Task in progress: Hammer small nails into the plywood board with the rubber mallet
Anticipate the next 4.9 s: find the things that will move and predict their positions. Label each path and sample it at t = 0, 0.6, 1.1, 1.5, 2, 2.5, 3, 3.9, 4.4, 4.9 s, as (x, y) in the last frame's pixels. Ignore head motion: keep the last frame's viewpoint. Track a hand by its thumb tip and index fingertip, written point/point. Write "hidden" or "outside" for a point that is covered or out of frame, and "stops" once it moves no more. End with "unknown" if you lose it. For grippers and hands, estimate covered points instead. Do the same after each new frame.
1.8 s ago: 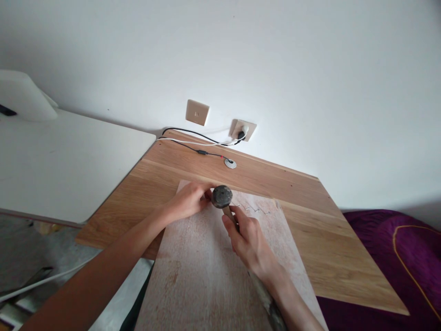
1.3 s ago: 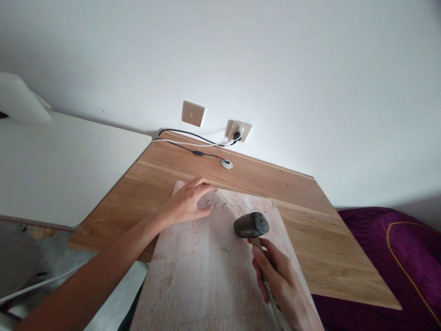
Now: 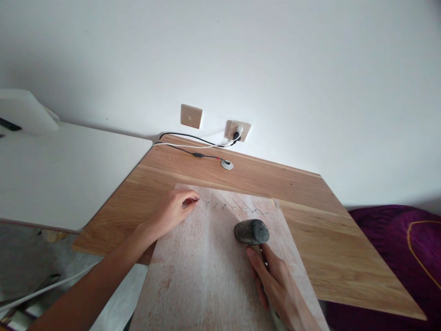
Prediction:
rubber mallet with black head and white handle: (263, 259) (243, 231) (223, 223) (224, 223) (223, 223) (223, 223) (223, 224) (222, 224) (281, 265) (270, 268)
left hand: (195, 201)/(198, 203) (193, 203)/(200, 197) (193, 203)/(201, 193) (193, 203)/(201, 194) (192, 204)/(202, 193) (191, 203)/(201, 194) (191, 203)/(202, 191) (192, 203)/(202, 192) (195, 204)/(201, 193) (195, 200)/(198, 194)
right hand: (248, 246)/(251, 263) (227, 220)/(229, 232) (206, 211)/(210, 220) (206, 211)/(210, 220) (205, 212)/(211, 222) (204, 212)/(208, 221) (204, 212)/(208, 221) (205, 212)/(209, 222) (270, 256)/(268, 263) (277, 263)/(270, 258)

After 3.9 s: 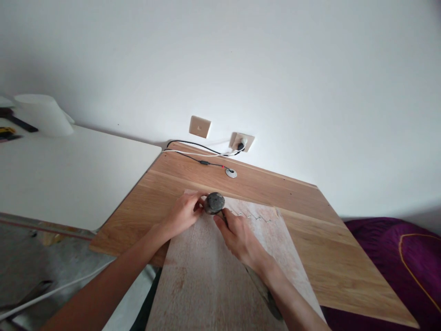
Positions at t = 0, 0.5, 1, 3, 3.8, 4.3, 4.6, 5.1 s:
rubber mallet with black head and white handle: (229, 230) (285, 271) (275, 273) (355, 275) stops
pale plywood board: (228, 269) (228, 269) (228, 269) (289, 266) (343, 264) stops
left hand: (201, 208)/(211, 198) (205, 209)/(210, 199) (205, 205)/(208, 200) (238, 265)/(243, 249) (262, 214)/(258, 215) (240, 197)/(236, 192) stops
right hand: (217, 217)/(220, 227) (277, 260)/(274, 268) (284, 267)/(276, 263) outside/(313, 319) outside/(366, 322) (244, 235)/(240, 246) (245, 238)/(241, 249) (244, 237)/(240, 246)

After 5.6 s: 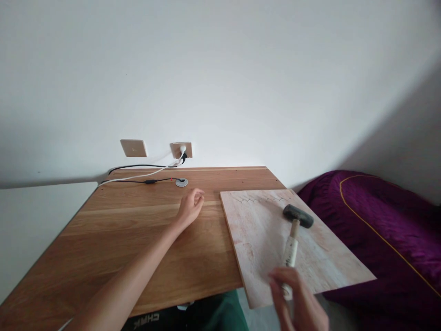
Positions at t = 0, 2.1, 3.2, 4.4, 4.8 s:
rubber mallet with black head and white handle: (292, 238) (292, 238) (183, 267) (199, 269) (199, 269)
left hand: (202, 197)/(204, 196) (144, 207)/(144, 212) (143, 224)/(141, 222) (150, 221)/(158, 219) (145, 220)/(154, 219)
right hand: (286, 278)/(284, 270) (186, 281)/(190, 257) (189, 238)/(187, 222) (201, 213)/(205, 211) (188, 225)/(189, 229)

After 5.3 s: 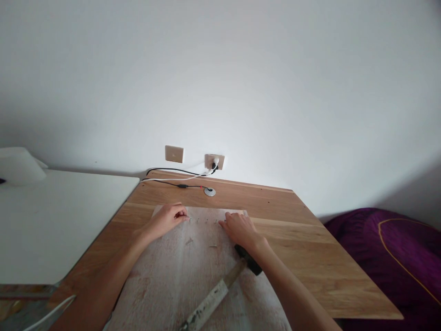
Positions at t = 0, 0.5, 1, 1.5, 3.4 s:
left hand: (189, 216)/(185, 219) (194, 219)/(196, 218) (194, 217)/(191, 222) (199, 223)/(200, 220) outside/(152, 308)
right hand: (222, 221)/(228, 222) (227, 221)/(225, 221) (212, 226)/(216, 225) (219, 219)/(216, 220) (256, 251)/(253, 240)

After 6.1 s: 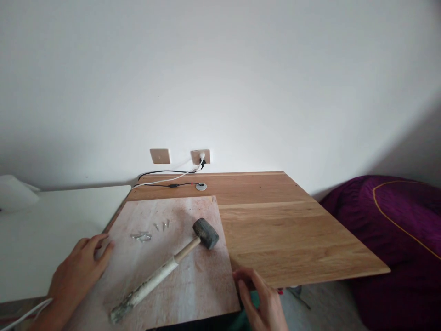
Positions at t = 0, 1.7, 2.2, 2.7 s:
pale plywood board: (164, 253) (221, 261) stops
wooden desk drawer: hidden hidden (352, 316) outside
left hand: (107, 239)/(105, 241) (194, 246)/(196, 238) (192, 247)/(191, 233) (192, 246)/(190, 233)

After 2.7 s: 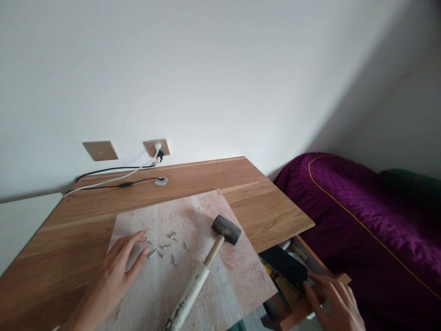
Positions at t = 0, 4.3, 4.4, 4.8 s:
wooden desk drawer: (300, 283) (276, 251) hidden hidden
left hand: (145, 252)/(143, 238) (143, 248)/(148, 234) (144, 251)/(149, 236) (147, 253)/(154, 242)
right hand: (306, 288)/(309, 280) (291, 260)/(280, 245) unknown

